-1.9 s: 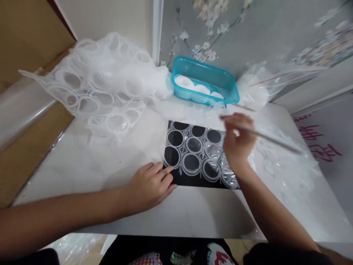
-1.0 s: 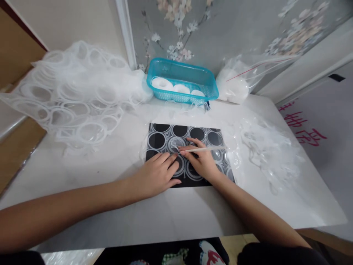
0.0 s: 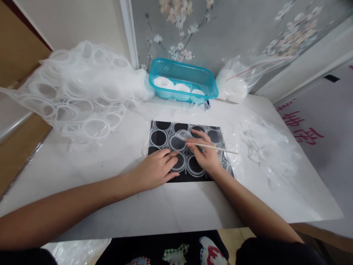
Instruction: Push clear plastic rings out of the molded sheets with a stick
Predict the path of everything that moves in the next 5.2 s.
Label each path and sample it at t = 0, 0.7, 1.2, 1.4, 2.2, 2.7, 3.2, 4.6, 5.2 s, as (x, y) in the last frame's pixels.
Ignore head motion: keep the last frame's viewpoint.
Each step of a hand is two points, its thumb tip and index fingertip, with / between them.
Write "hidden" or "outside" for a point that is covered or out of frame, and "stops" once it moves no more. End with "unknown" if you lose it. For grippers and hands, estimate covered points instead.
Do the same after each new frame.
long white stick: (211, 147) (202, 144) (230, 135) (206, 165) (203, 180) (225, 148) (222, 149) (219, 178) (247, 154)
left hand: (177, 173)/(175, 162) (177, 173)/(176, 162) (176, 179)/(174, 167) (176, 190)/(176, 178) (179, 194)/(177, 180) (187, 189)/(184, 181) (195, 175)/(192, 161) (194, 197)/(195, 180) (210, 187)/(206, 174)
right hand: (188, 142)/(183, 141) (181, 150)/(177, 151) (201, 131)/(196, 132) (182, 169)/(178, 170) (180, 172)/(175, 174) (205, 148)/(200, 150) (200, 149)/(196, 149) (199, 176)/(194, 175) (222, 154)/(216, 155)

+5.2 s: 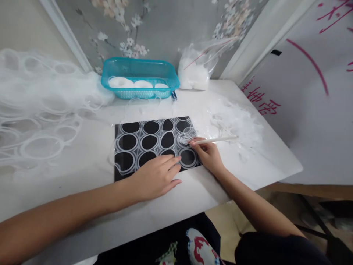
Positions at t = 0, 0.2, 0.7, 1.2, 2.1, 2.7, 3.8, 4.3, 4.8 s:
long white stick: (213, 140) (210, 141) (226, 113) (217, 157) (238, 134) (230, 137) (210, 157) (236, 162) (232, 164)
left hand: (182, 181)/(179, 168) (186, 171)/(183, 158) (184, 185)/(183, 158) (181, 187)/(184, 166) (180, 188)/(187, 166) (200, 175)/(197, 160) (198, 179)/(202, 153) (193, 185)/(205, 161) (192, 184)/(203, 162)
right hand: (191, 145)/(188, 147) (191, 142)/(186, 144) (210, 119)/(202, 121) (194, 160)/(189, 163) (215, 128)/(209, 130) (208, 140)/(204, 142) (205, 144)/(200, 143) (212, 161)/(205, 160) (212, 162)/(205, 160)

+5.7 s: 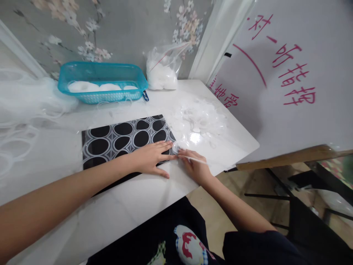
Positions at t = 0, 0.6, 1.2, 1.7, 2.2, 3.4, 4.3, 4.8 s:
long white stick: (195, 160) (223, 99) (185, 150) (209, 17) (181, 124) (111, 157) (121, 159) (125, 166)
molded clear plastic ring sheet: (132, 137) (132, 138) (126, 140) (99, 64) (128, 139) (117, 142) (119, 144) (120, 143)
left hand: (169, 178)/(178, 156) (152, 170)/(162, 147) (86, 171)/(55, 184) outside (93, 196)/(100, 186) (105, 190)/(104, 175) (106, 205)/(105, 191) (107, 206)/(106, 192)
right hand: (181, 159)/(175, 157) (208, 108)/(208, 109) (178, 165)/(180, 170) (177, 45)/(176, 48) (169, 133)/(171, 137) (93, 168)/(86, 175) (99, 179)/(97, 182) (103, 182)/(96, 189)

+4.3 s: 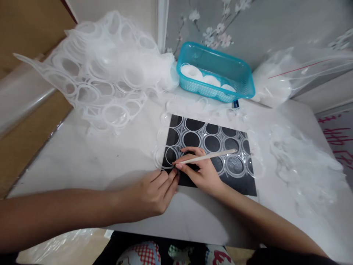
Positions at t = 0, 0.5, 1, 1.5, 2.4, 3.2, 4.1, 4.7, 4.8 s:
long white stick: (205, 157) (208, 167) (257, 114) (221, 138) (210, 164) (226, 168) (310, 118) (245, 154) (241, 155)
molded clear plastic ring sheet: (207, 140) (208, 139) (205, 140) (209, 141) (210, 141) (213, 146) (221, 146) (229, 143) (226, 141)
left hand: (174, 189)/(178, 177) (175, 191)/(176, 177) (177, 187)/(176, 177) (181, 182)/(184, 163) (182, 179)/(189, 158) (182, 191)/(186, 182) (184, 192)/(189, 178) (195, 163)/(193, 160) (194, 159)/(190, 158)
right hand: (178, 163)/(175, 163) (180, 167)/(173, 170) (217, 105)/(206, 103) (196, 145)/(193, 146) (195, 153)/(188, 154) (199, 171)/(195, 173) (268, 111)/(257, 110) (221, 155)/(215, 156) (217, 157)/(211, 159)

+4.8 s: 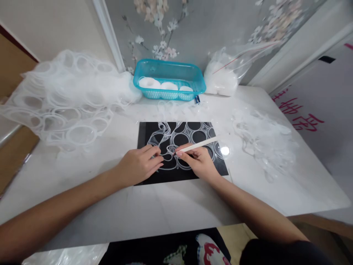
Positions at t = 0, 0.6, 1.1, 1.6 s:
long white stick: (196, 146) (197, 152) (196, 153) (196, 150)
left hand: (161, 159)/(160, 160) (165, 173)/(163, 175) (162, 173)/(163, 174) (158, 158)/(164, 150)
right hand: (177, 152)/(175, 155) (176, 162)/(172, 161) (172, 168)/(169, 168) (178, 158)/(174, 159)

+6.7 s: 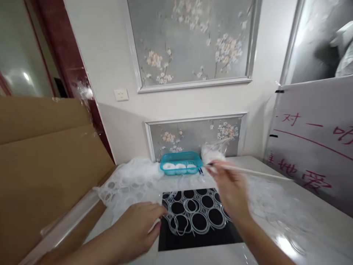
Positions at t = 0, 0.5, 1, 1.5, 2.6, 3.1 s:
long white stick: (248, 172) (205, 193) (201, 198) (207, 192) (204, 197) (203, 199)
molded clear plastic ring sheet: (194, 208) (195, 206) (197, 206) (196, 206) (193, 201) (193, 203)
left hand: (159, 224)/(168, 221) (181, 215)/(184, 216) (187, 211)/(192, 209) (185, 204)/(183, 209) (163, 193)/(164, 195) (175, 220)/(172, 224)
right hand: (210, 170)/(206, 165) (193, 198)/(193, 202) (193, 213)/(193, 215) (198, 202)/(198, 203) (194, 205)/(195, 208) (194, 213)/(194, 215)

